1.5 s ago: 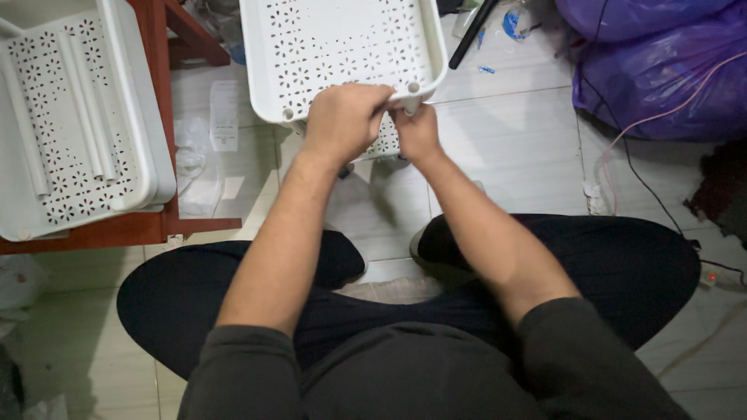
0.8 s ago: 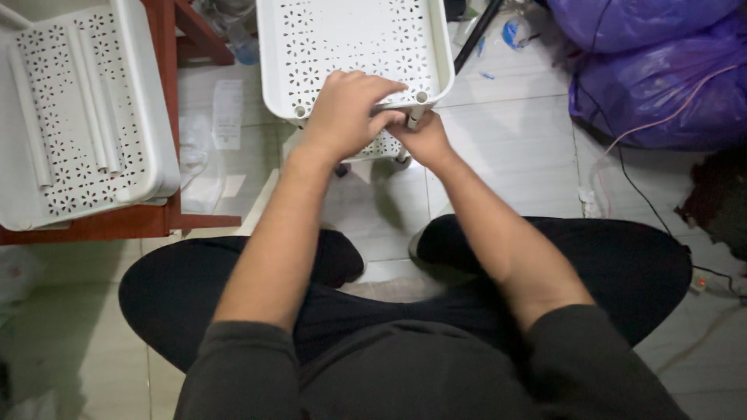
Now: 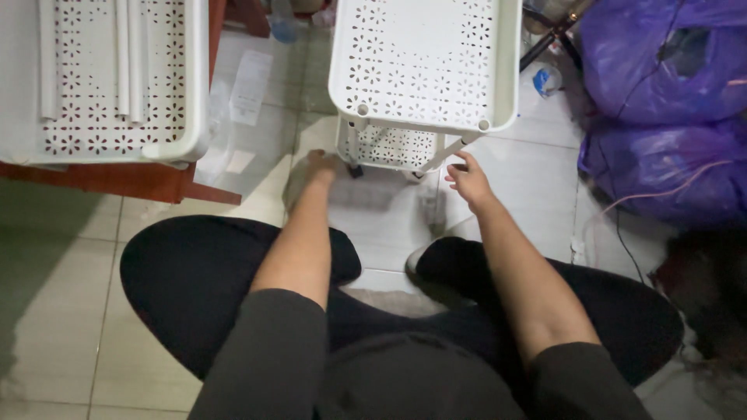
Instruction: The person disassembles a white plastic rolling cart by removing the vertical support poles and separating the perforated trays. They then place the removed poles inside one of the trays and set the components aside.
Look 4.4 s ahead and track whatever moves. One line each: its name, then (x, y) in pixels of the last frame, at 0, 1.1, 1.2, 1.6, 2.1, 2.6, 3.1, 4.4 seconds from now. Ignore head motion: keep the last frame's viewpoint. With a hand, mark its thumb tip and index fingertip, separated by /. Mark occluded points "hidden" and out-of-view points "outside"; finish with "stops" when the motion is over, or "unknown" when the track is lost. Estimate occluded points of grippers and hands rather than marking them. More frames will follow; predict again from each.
white perforated tray: (423, 52) (364, 90) (360, 92) (385, 101) (408, 85) (394, 101) (404, 94) (444, 63)
white wheeled cart base: (391, 140) hidden hidden hidden (384, 156) (366, 166) (368, 162) (414, 167)
left hand: (341, 154)/(326, 144) (356, 172)/(350, 160) (358, 173)/(355, 163) (341, 163)/(342, 152) (312, 150)/(314, 147) (348, 163)/(322, 145) (399, 184)/(353, 158) (368, 167)/(368, 146)
right hand: (449, 167)/(454, 154) (378, 207)/(370, 194) (387, 192)/(381, 176) (435, 170)/(432, 152) (420, 184)/(414, 159) (397, 214)/(385, 194) (414, 248)/(396, 229) (399, 185)/(400, 156)

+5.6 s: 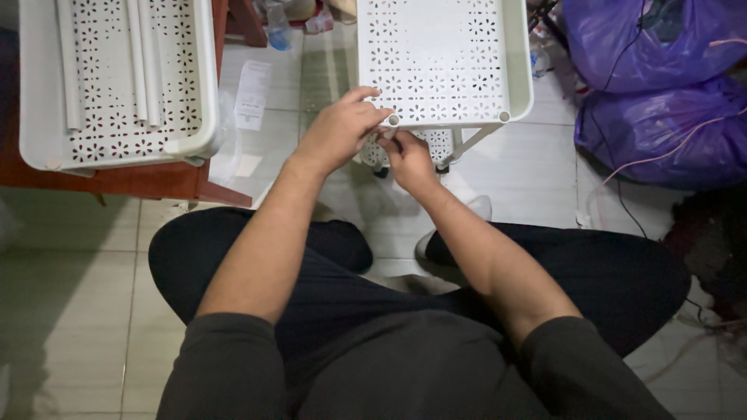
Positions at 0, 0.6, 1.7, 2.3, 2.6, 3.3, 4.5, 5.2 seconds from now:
white plastic pole: (386, 135) (388, 136) (384, 137) (373, 137) stops
left hand: (375, 126)/(391, 114) (378, 126)/(393, 110) (380, 124)/(391, 108) (456, 141)/(470, 114) (471, 121)/(474, 118) (465, 123)/(466, 123) (438, 119)/(449, 115) (437, 106)/(451, 98)
right hand: (382, 141)/(384, 137) (381, 140)/(385, 135) (377, 147)/(380, 131) (470, 150)/(480, 132) (469, 136)/(465, 123) (456, 134)/(458, 127) (440, 131)/(441, 123) (451, 112)/(444, 108)

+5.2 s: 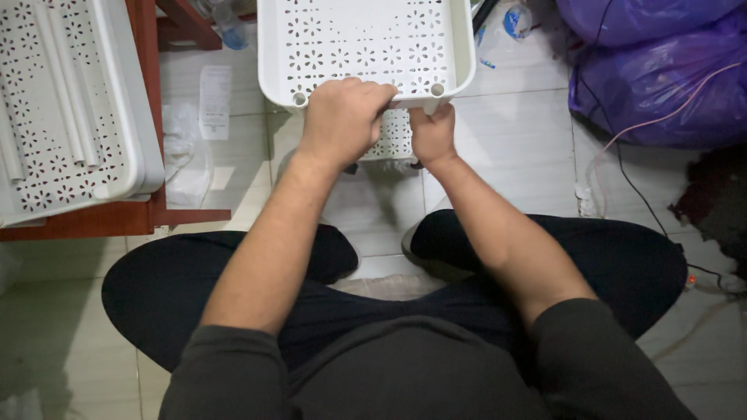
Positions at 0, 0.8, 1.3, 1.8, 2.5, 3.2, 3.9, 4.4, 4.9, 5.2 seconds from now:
white perforated tray: (365, 44) (364, 48) (369, 52) (368, 52) (368, 51) (364, 19) (370, 19) (370, 19) outside outside
white plastic pole: (427, 119) (426, 122) (422, 133) (427, 124) (422, 130) (407, 148) stops
left hand: (378, 106)/(392, 95) (380, 109)/(394, 96) (381, 115)/(396, 100) (382, 111)/(394, 98) (384, 105)/(395, 94) (387, 123)/(394, 96) (282, 63)/(277, 43) (278, 68)/(272, 32) (316, 67)/(284, 15) (373, 79)/(323, 15)
right hand: (411, 99)/(403, 96) (409, 105)/(403, 98) (404, 115)/(401, 104) (408, 105)/(405, 97) (402, 112)/(401, 119) (442, 130)/(434, 92) (468, 72)/(466, 45) (470, 67)/(468, 32) (453, 49)/(443, 29) (438, 71)/(421, 47)

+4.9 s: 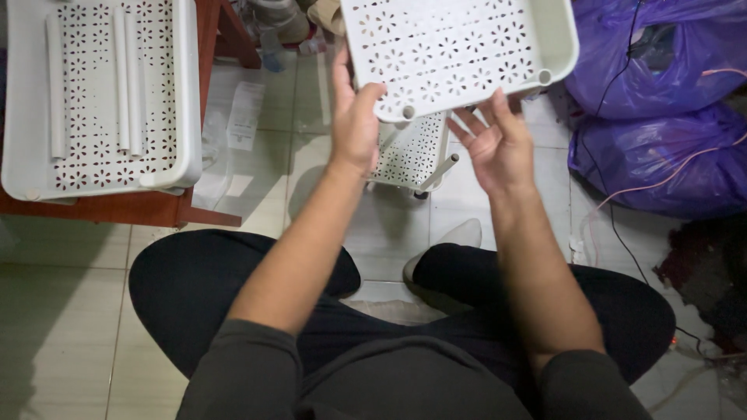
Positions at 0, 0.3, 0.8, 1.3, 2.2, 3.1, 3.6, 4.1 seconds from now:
white perforated tray: (453, 41) (496, 50) (491, 50) (420, 74) (397, 113) (395, 125) stops
white wheeled cart base: (406, 146) (406, 146) (406, 146) (406, 146) (406, 146) (406, 146) (394, 176) (406, 187)
left hand: (379, 89)/(356, 43) (431, 107)/(396, 48) (361, 27)/outside (312, 92)/(302, 78) (325, 153)/(313, 141) (344, 181)/(340, 182) (353, 186)/(351, 195) (360, 199)/(352, 201)
right hand: (502, 92)/(490, 74) (486, 108)/(469, 86) (555, 80)/(552, 50) (508, 107)/(506, 90) (460, 151)/(473, 131) (445, 192)/(444, 188) (439, 192)/(433, 193) (463, 193)/(462, 189)

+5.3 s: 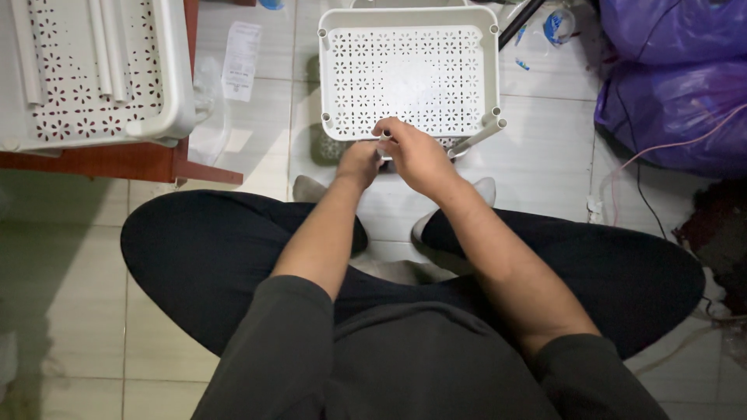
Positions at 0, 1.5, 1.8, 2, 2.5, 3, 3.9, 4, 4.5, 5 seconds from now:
white plastic pole: (385, 139) (394, 146) (398, 140) (398, 144) (397, 149) (400, 144) (398, 155) (396, 157) (397, 159) (400, 153)
left hand: (377, 159)/(384, 148) (376, 157)/(378, 157) (380, 155)/(384, 155) (379, 160)/(380, 160) (375, 154)/(380, 132) (378, 159)/(379, 137) stops
right hand: (381, 146)/(380, 134) (375, 133)/(379, 152) (373, 139)/(388, 156) (377, 131)/(387, 153) (374, 139)/(386, 158) (374, 144)/(388, 163) stops

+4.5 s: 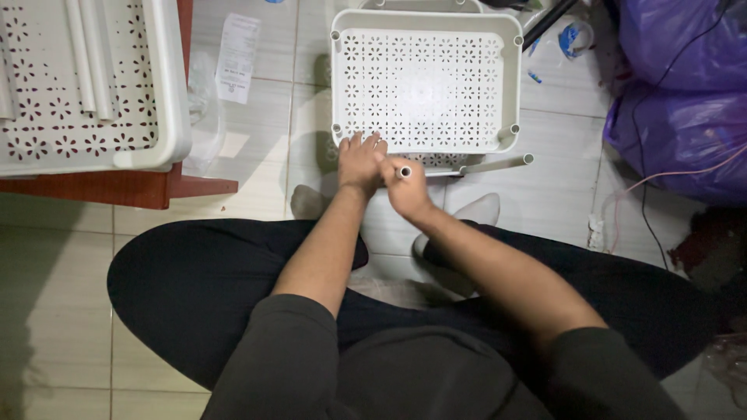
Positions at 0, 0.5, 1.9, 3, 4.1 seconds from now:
white plastic pole: (402, 173) (405, 167) (422, 121) (435, 127) (435, 127)
white plastic pole: (497, 165) (497, 165) (497, 165) (497, 165) (518, 155)
left hand: (383, 160)/(383, 145) (383, 166)/(382, 147) (378, 162)/(381, 149) (420, 170)/(423, 151) (434, 190)/(456, 164)
right hand: (378, 158)/(391, 178) (379, 158)/(388, 178) (408, 123)/(399, 105) (578, 117)/(590, 86) (503, 139)/(507, 163)

